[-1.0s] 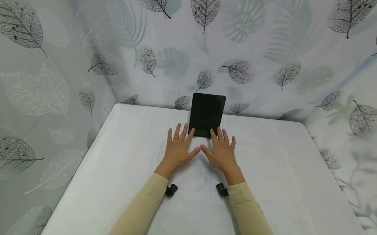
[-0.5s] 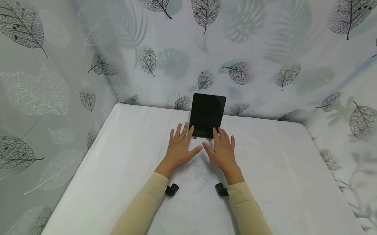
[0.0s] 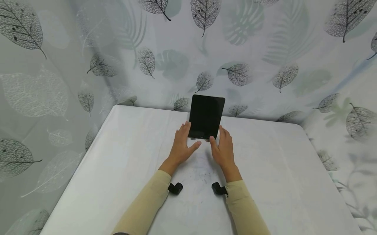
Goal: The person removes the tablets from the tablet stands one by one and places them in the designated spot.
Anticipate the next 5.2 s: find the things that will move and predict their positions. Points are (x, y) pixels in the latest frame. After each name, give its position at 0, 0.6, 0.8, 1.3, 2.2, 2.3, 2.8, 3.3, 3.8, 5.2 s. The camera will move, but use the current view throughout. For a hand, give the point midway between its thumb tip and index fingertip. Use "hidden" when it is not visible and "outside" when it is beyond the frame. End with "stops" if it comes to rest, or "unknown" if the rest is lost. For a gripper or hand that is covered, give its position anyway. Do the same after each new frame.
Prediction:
black tablet: (206, 117) (206, 117) (206, 117) (206, 117) (205, 118) (206, 118) (201, 116) (188, 112) (170, 116) (168, 128)
left hand: (197, 131) (192, 130) (192, 131) (192, 131) (191, 128) (191, 128) (186, 126) (172, 121) (155, 123) (154, 132)
right hand: (217, 131) (219, 131) (218, 132) (217, 133) (216, 133) (216, 134) (212, 133) (201, 126) (185, 127) (179, 137)

